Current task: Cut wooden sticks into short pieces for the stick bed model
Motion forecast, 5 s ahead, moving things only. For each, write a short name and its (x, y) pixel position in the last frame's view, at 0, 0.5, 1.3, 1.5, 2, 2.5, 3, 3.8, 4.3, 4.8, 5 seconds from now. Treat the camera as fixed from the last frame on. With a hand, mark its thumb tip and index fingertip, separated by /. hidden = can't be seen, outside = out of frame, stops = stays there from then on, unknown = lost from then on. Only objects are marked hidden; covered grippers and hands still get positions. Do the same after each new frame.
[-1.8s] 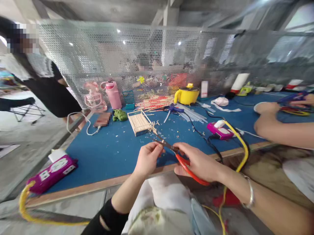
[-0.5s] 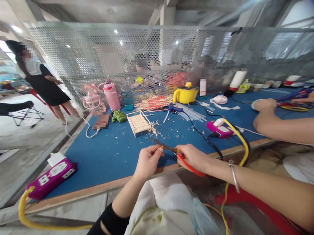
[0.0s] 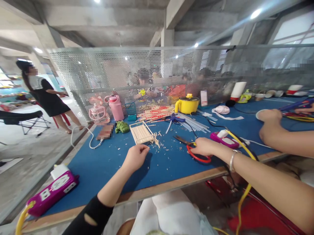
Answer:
red and yellow handled scissors: (191, 146) (192, 147) (192, 147) (192, 147) (192, 147) (192, 147) (190, 148) (177, 165) (176, 164) (175, 165) (176, 152)
short wooden stick pieces: hidden hidden (153, 146) (153, 145) (152, 148) (159, 157) (158, 155) (160, 156) (161, 157) (160, 162) (160, 159)
left hand: (150, 148)/(151, 152) (154, 144)/(152, 147) (154, 144)/(154, 141) (153, 144)/(153, 143) (152, 148)/(152, 148) (161, 159)/(164, 162) (163, 158)/(162, 160) (164, 160)/(164, 163) (162, 161)/(164, 166) (161, 161)/(163, 167) (163, 159)/(164, 166)
right hand: (190, 151)/(200, 152) (159, 147)/(162, 148) (155, 147)/(155, 151) (155, 147)/(154, 151) (155, 147)/(154, 150) (160, 155)/(161, 160) (191, 150)/(191, 144) (174, 178)/(173, 161) (170, 171)/(176, 160) (174, 167)/(177, 168) (174, 155)/(181, 160)

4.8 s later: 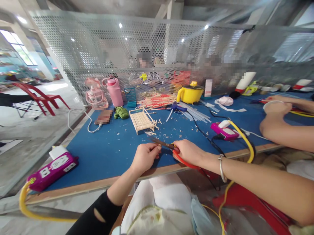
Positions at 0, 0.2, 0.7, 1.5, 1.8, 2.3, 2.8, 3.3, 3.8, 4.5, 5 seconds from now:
red and yellow handled scissors: (175, 150) (177, 139) (188, 133) (187, 131) (187, 131) (187, 131) (187, 131) (185, 132) (192, 133) (174, 137) (175, 138)
short wooden stick pieces: (159, 147) (160, 144) (146, 131) (151, 137) (151, 137) (152, 136) (152, 136) (151, 132) (156, 128) (159, 131) (161, 131)
left hand: (161, 146)/(162, 152) (163, 145)/(164, 151) (149, 131)/(147, 137) (151, 136)/(152, 138) (152, 137)/(153, 140) (155, 137)/(155, 140) (156, 137)/(155, 141) (153, 133)/(153, 137) (160, 130)/(159, 134) (162, 134)/(161, 136) (163, 134)/(163, 136)
right hand: (173, 152)/(176, 154) (174, 141)/(180, 147) (174, 132)/(179, 130) (154, 133)/(151, 136) (153, 134)/(151, 136) (154, 133)/(151, 135) (154, 134)/(151, 136) (181, 129)/(188, 133) (191, 140)/(186, 130) (171, 152)/(168, 136) (174, 154)/(167, 134)

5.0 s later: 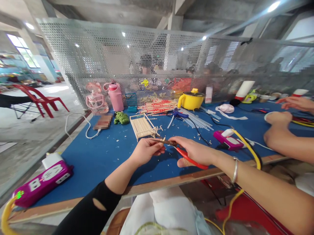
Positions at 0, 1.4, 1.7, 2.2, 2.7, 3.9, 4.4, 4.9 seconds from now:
red and yellow handled scissors: (179, 148) (178, 147) (177, 147) (177, 146) (177, 147) (192, 143) stops
short wooden stick pieces: (163, 140) (165, 141) (165, 142) hidden hidden hidden (144, 148) (140, 144)
left hand: (165, 144)/(165, 145) (165, 146)/(169, 145) (165, 145)/(168, 144) (165, 146)/(167, 145) (166, 146)/(168, 146) (157, 145)/(156, 144) (141, 149)/(140, 147) (145, 147)/(143, 152)
right hand: (177, 166)/(169, 143) (173, 156)/(174, 142) (179, 152)/(179, 148) (179, 149)/(179, 146) (179, 151)/(178, 147) (152, 142)/(150, 144) (144, 145)/(143, 147) (141, 144)/(140, 145)

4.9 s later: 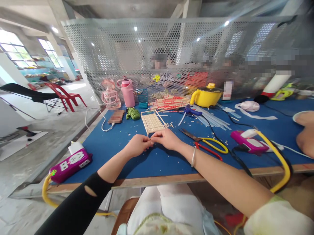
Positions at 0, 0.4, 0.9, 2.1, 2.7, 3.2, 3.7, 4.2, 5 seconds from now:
short wooden stick pieces: hidden (168, 130) (167, 130) (165, 134) (164, 129) (163, 131) (165, 137) (167, 142) (166, 143)
left hand: (155, 143)/(153, 147) (154, 134)/(150, 141) (168, 130)/(167, 133) (166, 132)/(167, 134) (164, 127)/(166, 129) (162, 130)/(164, 130) (164, 138)/(165, 135) (165, 141)/(168, 142) (168, 143)/(167, 147)
right hand: (152, 139)/(150, 141) (170, 131)/(171, 132) (170, 131)/(170, 135) (165, 142)/(165, 129) (165, 134)/(161, 134) (163, 134)/(160, 141) (167, 139)/(172, 148) (169, 144)/(176, 149) (166, 143)/(170, 150)

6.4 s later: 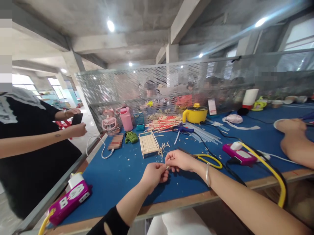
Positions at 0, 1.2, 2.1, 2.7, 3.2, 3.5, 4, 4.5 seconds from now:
red and yellow handled scissors: (201, 158) (201, 158) (201, 158) (201, 158) (197, 160) (199, 164) (181, 164) (183, 166)
short wooden stick pieces: (167, 167) (165, 157) (164, 159) (160, 155) (161, 156) (161, 157) (162, 160) (163, 160)
left hand: (170, 162)/(169, 170) (170, 161)/(167, 166) (169, 160)/(169, 167) (166, 157)/(165, 162) (165, 159)/(166, 161) (165, 160)/(166, 161) (168, 164)/(169, 165) (169, 167)/(170, 167)
right hand: (164, 163)/(166, 163) (165, 159)/(165, 159) (165, 160)/(165, 160) (178, 153)/(180, 151) (195, 160)/(194, 153) (200, 166)/(195, 159) (179, 179)/(174, 160) (186, 183)/(176, 162)

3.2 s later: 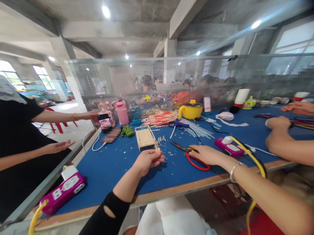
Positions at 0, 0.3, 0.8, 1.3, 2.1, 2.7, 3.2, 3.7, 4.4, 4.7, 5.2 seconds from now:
red and yellow handled scissors: (191, 153) (194, 157) (177, 157) (179, 159) (177, 162) (178, 165) (176, 163) (176, 164) (194, 149) (197, 148) (197, 148)
short wooden stick pieces: (158, 149) (158, 151) (159, 153) (160, 153) (162, 157) (163, 158) hidden hidden (163, 155) (161, 153) (161, 158)
left hand: (162, 152)/(162, 154) (162, 153)/(163, 154) (165, 156)/(166, 158) (165, 159)/(166, 159) (170, 163)/(168, 163) (170, 165)/(168, 164) (168, 164)/(167, 167) (170, 163)/(169, 166) (168, 157)/(167, 158) (167, 155)/(166, 158) (156, 151)/(154, 153)
right hand: (190, 153)/(189, 147) (194, 159)/(190, 152) (174, 170)/(170, 153) (181, 174)/(172, 155) (179, 178)/(169, 156) (175, 169)/(173, 165) (173, 169)/(177, 161) (177, 167)/(177, 165) (187, 147)/(195, 144) (161, 148)/(163, 152) (161, 147)/(161, 151)

